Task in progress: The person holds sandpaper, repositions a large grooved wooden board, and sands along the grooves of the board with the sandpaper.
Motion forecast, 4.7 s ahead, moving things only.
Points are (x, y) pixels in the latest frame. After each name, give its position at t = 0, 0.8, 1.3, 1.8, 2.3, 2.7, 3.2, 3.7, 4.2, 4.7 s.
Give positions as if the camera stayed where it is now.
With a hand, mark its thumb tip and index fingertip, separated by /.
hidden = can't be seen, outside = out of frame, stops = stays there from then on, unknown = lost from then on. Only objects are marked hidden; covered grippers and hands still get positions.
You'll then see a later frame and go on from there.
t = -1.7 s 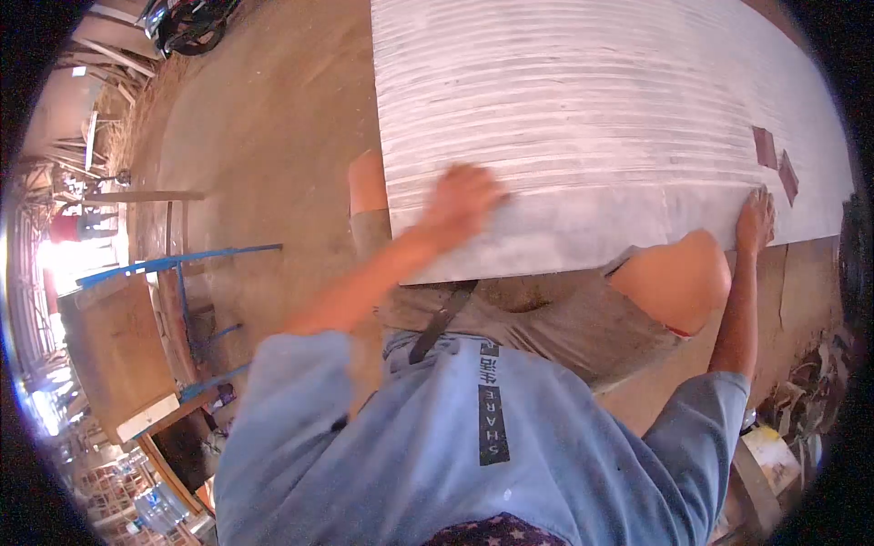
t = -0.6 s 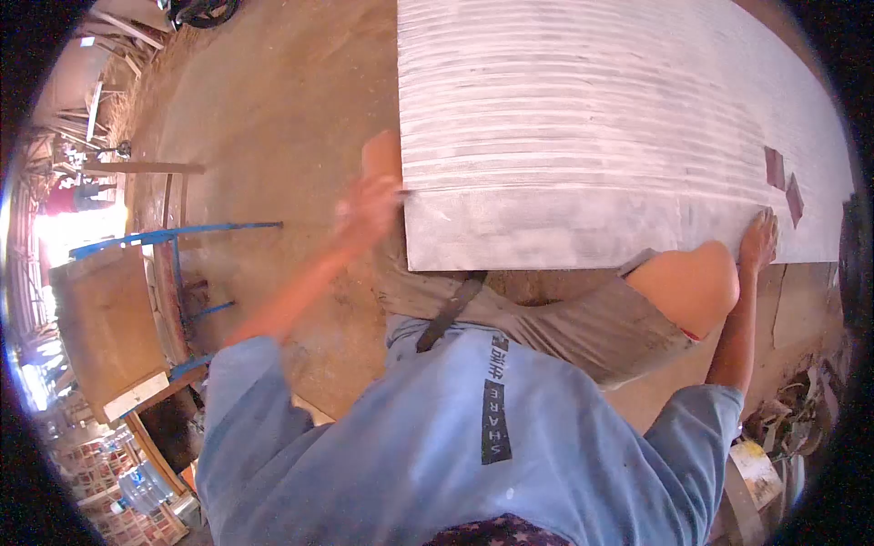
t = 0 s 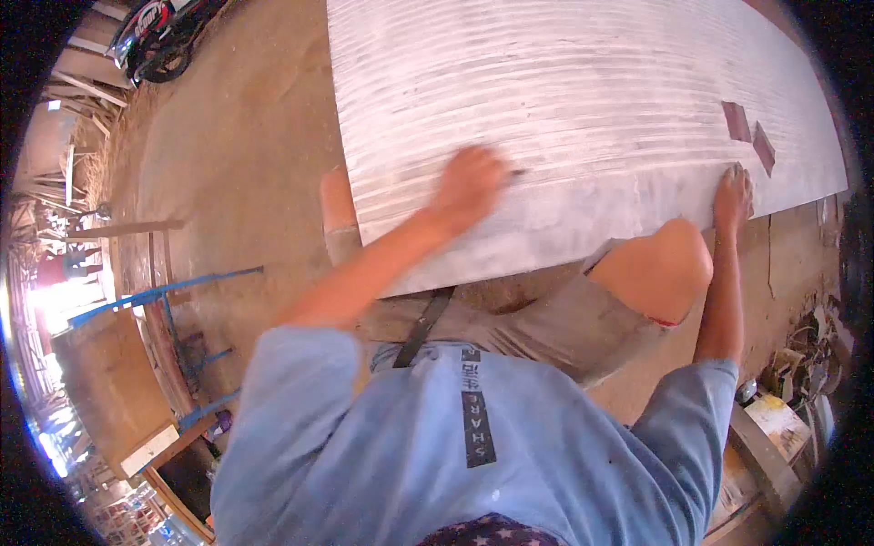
folded dark maroon sandpaper: (511, 175) (446, 184) (515, 174) (712, 151) (701, 151) (591, 162) (671, 152) (358, 193) (624, 140) (561, 149)
left hand: (500, 181)/(499, 177) (462, 187)/(455, 181) (515, 179)/(518, 171) (707, 148)/(705, 146) (701, 157)/(696, 151) (590, 166)/(593, 159) (659, 153)/(658, 150) (360, 201)/(359, 193) (617, 144)/(617, 139) (561, 152)/(561, 147)

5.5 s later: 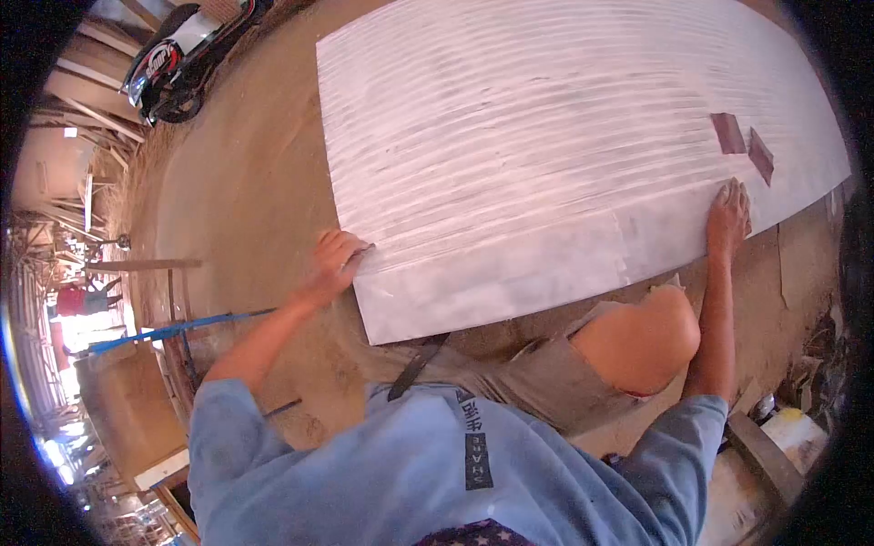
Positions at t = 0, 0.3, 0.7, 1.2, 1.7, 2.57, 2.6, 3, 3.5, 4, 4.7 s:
folded dark maroon sandpaper: (361, 251) (591, 182) (727, 153) (353, 252) (374, 220) (507, 171) (542, 158) (650, 132) (611, 132) (419, 191) (350, 210)
left hand: (364, 254)/(365, 250) (587, 187)/(587, 182) (723, 156)/(718, 152) (367, 253)/(366, 245) (381, 223)/(382, 216) (510, 173)/(510, 167) (540, 162)/(541, 157) (651, 138)/(646, 131) (615, 139)/(609, 134) (423, 195)/(420, 189) (353, 216)/(355, 212)

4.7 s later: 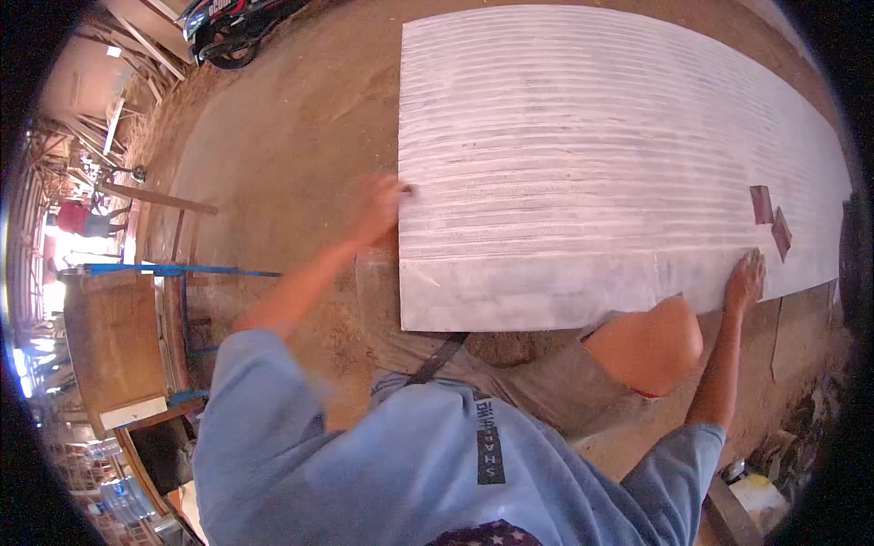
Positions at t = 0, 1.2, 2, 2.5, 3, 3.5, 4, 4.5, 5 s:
folded dark maroon sandpaper: (406, 190) (364, 183) (631, 154) (495, 157) (718, 164) (613, 154) (727, 167) (393, 162) (475, 148)
left hand: (407, 196)/(409, 192) (362, 186)/(365, 179) (623, 156)/(621, 157) (496, 163)/(495, 157) (715, 166)/(712, 162) (619, 160)/(616, 153) (728, 168)/(722, 162) (397, 165)/(400, 160) (478, 151)/(480, 147)

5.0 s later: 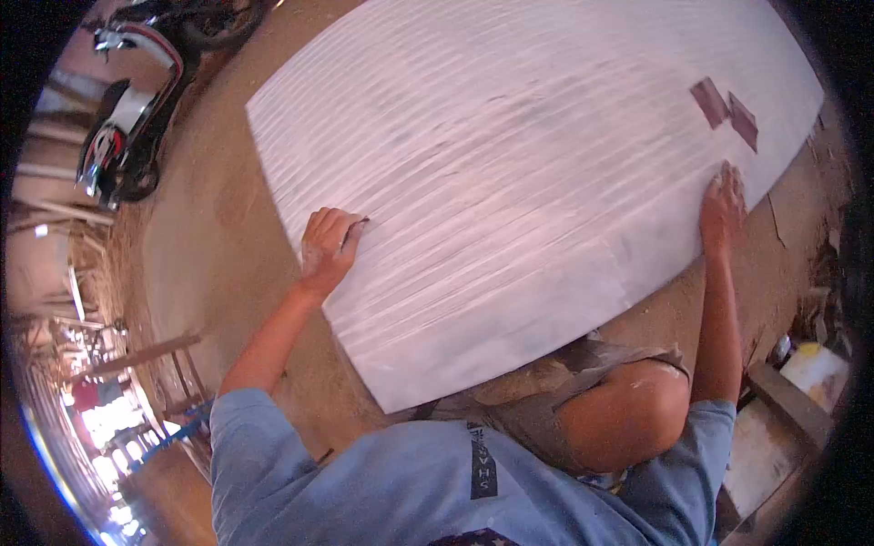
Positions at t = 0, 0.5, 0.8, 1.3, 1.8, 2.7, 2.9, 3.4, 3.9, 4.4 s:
folded dark maroon sandpaper: (355, 225) (618, 64) (480, 144) (654, 65) (425, 189) (297, 223) (435, 93) (638, 70) (608, 105) (561, 118)
left hand: (360, 227)/(360, 222) (624, 74)/(606, 66) (496, 143)/(491, 136) (655, 69)/(642, 63) (423, 193)/(425, 189) (287, 212)/(281, 203) (418, 92)/(415, 90) (409, 204)/(391, 177) (312, 270)/(319, 266) (295, 276)/(313, 278)
right hand: (717, 177)/(729, 161) (720, 180)/(732, 165) (719, 178)/(732, 163) (720, 179)/(734, 163) (723, 182)/(732, 164) (678, 152)/(684, 119) (504, 128)/(486, 98) (626, 67)/(625, 54) (614, 107)/(606, 99) (567, 123)/(559, 115)

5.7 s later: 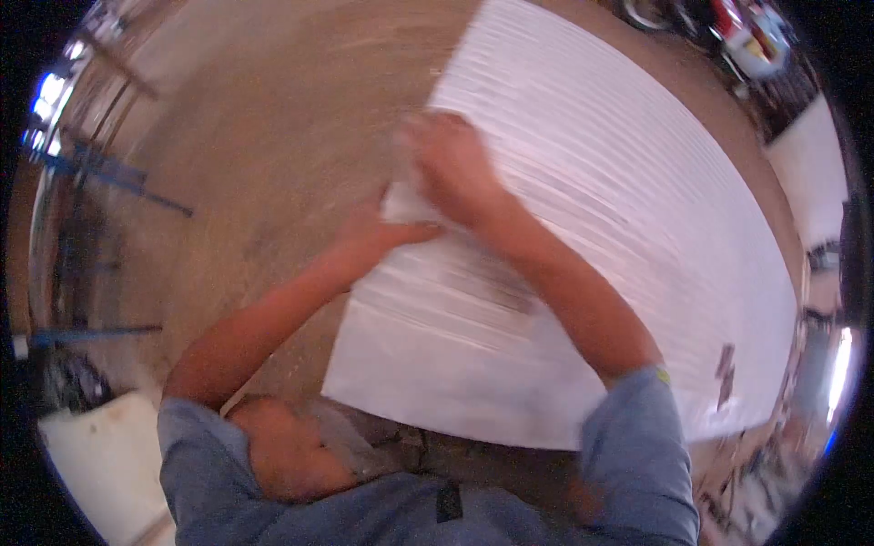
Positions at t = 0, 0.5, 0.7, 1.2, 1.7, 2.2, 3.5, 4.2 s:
folded dark maroon sandpaper: (414, 147) (699, 286) (680, 266) (612, 226) (507, 168) (417, 135) (731, 301) (708, 285)
left hand: (437, 231)/(412, 200) (438, 205)/(397, 187) (440, 202)/(401, 179) (440, 206)/(402, 185) (447, 209)/(416, 187) (451, 214)/(423, 188) (348, 174)/(319, 158) (415, 174)/(367, 179)
right hand: (413, 157)/(404, 143) (699, 291)/(701, 280) (683, 272)/(683, 262) (617, 233)/(617, 222) (521, 179)/(514, 162) (442, 152)/(423, 125) (733, 302)/(734, 296) (703, 283)/(707, 279)

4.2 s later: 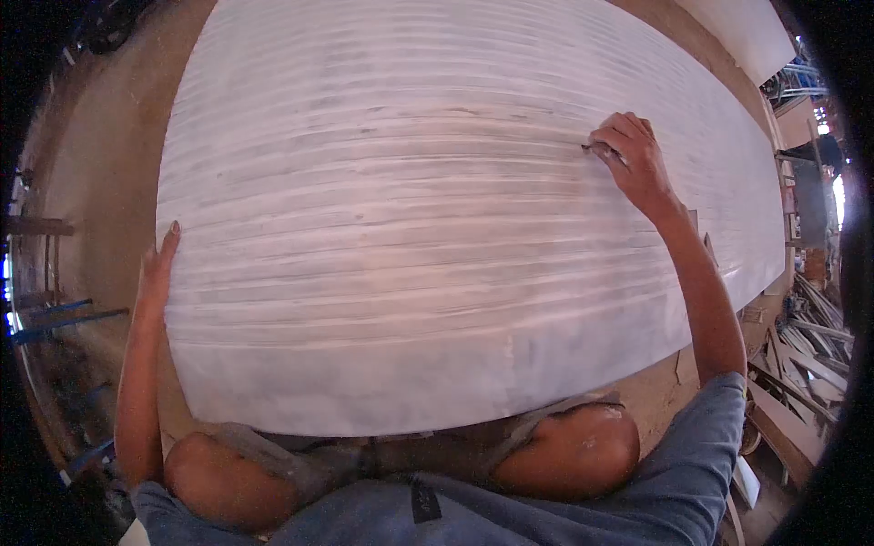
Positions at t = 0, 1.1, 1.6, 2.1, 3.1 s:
folded dark maroon sandpaper: (601, 150) (578, 149) (251, 166) (193, 177) (228, 153)
left hand: (177, 225)/(177, 239) (173, 226)/(174, 239) (182, 243)/(184, 233) (173, 249)/(179, 235) (171, 250)/(175, 237)
right hand: (593, 150)/(594, 142) (581, 147)/(578, 137) (259, 165)/(245, 163) (202, 180)/(188, 173) (239, 148)/(225, 139)

